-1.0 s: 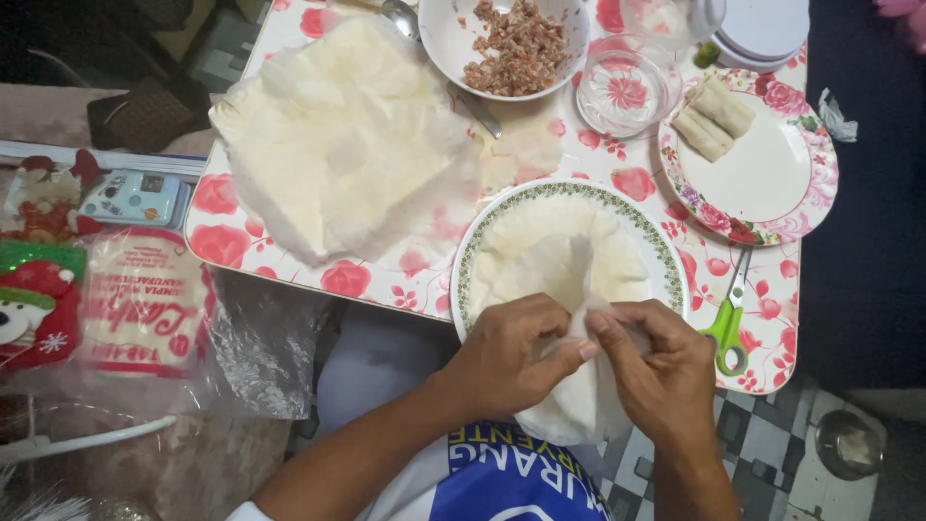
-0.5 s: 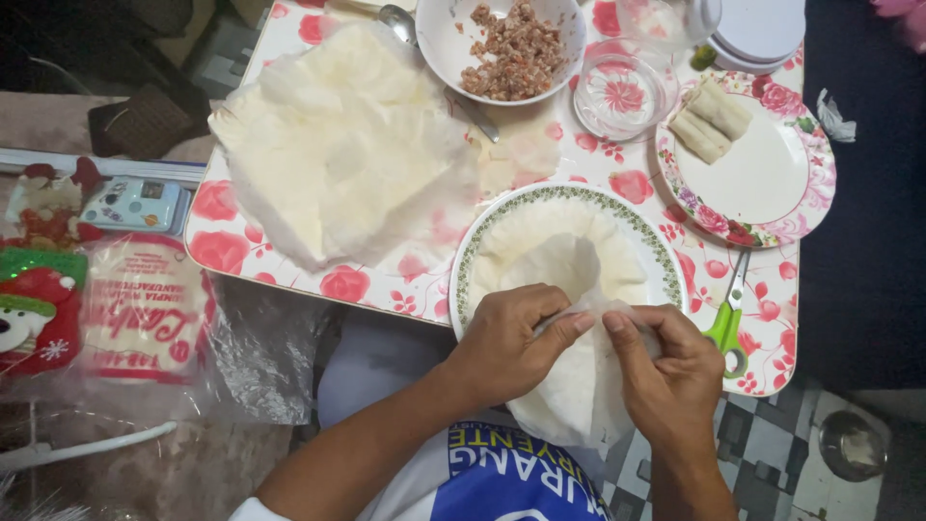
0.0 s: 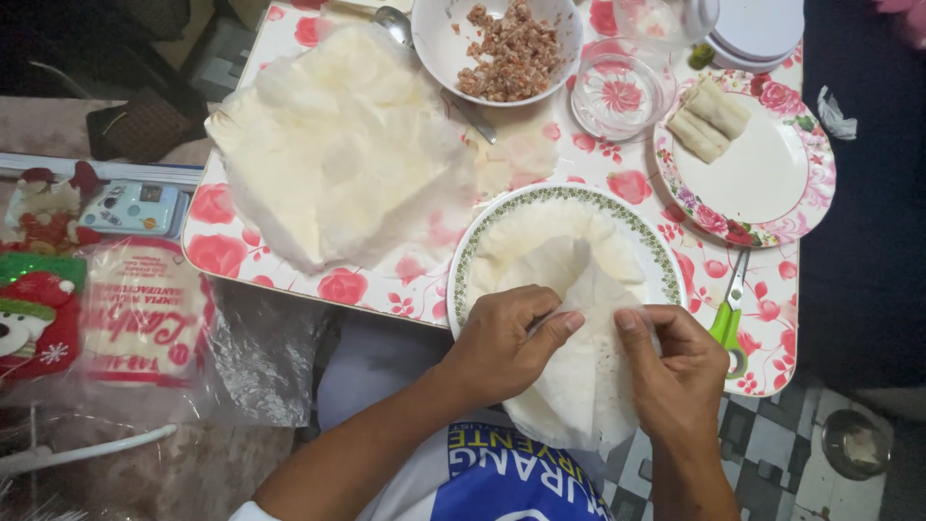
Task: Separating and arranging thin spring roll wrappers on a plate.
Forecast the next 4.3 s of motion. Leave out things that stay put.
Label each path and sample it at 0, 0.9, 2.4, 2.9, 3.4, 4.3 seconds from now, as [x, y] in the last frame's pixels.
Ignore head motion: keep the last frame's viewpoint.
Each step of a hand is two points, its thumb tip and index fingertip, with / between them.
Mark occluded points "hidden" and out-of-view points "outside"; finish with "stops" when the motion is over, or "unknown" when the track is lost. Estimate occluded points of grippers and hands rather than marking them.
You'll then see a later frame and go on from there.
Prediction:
left hand: [576, 315]/[533, 339] [578, 299]/[530, 326] [553, 314]/[516, 337] [558, 314]/[519, 335] [557, 317]/[516, 340] [561, 302]/[525, 328]
right hand: [622, 313]/[625, 320] [604, 310]/[604, 315] [618, 304]/[614, 314] [605, 306]/[603, 326] [606, 299]/[604, 308] [606, 314]/[601, 325]

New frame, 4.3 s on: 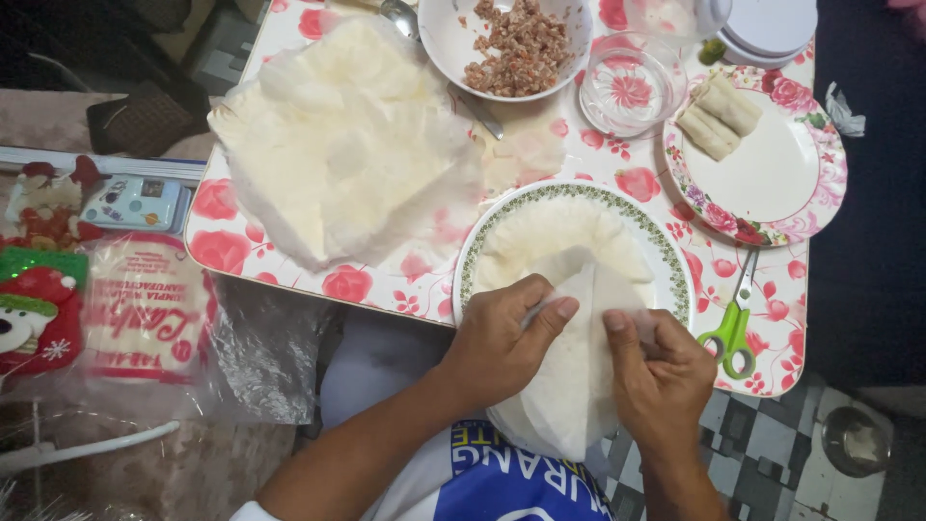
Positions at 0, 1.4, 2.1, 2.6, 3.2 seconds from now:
thin translucent spring roll wrapper: [574, 355] [575, 329] [580, 317] [580, 318] [569, 321]
left hand: [569, 302]/[531, 328] [531, 300]/[498, 332] [570, 351]/[565, 309] [555, 346]/[548, 312] [534, 331]/[504, 314]
right hand: [613, 314]/[608, 324] [636, 287]/[626, 308] [605, 321]/[609, 315] [615, 317]/[626, 313] [611, 313]/[622, 307]

